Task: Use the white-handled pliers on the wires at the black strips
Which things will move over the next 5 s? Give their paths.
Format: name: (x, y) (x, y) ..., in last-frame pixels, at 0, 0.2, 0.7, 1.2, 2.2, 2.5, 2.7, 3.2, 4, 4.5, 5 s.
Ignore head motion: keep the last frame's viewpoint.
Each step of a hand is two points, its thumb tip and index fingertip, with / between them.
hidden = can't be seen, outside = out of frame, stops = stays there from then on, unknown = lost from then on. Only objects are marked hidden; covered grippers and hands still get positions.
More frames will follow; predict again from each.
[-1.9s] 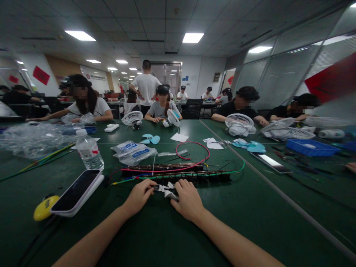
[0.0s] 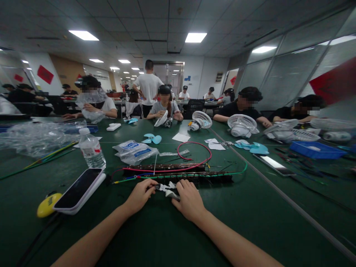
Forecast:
right hand: (174, 198)/(177, 190) (174, 197)/(176, 190) (174, 197)/(176, 190) (174, 197)/(177, 190) (174, 196)/(175, 183) (174, 196)/(175, 182) (174, 195)/(176, 182) (174, 197)/(175, 185) (173, 198)/(176, 188) (174, 197)/(175, 184) (173, 198)/(176, 188)

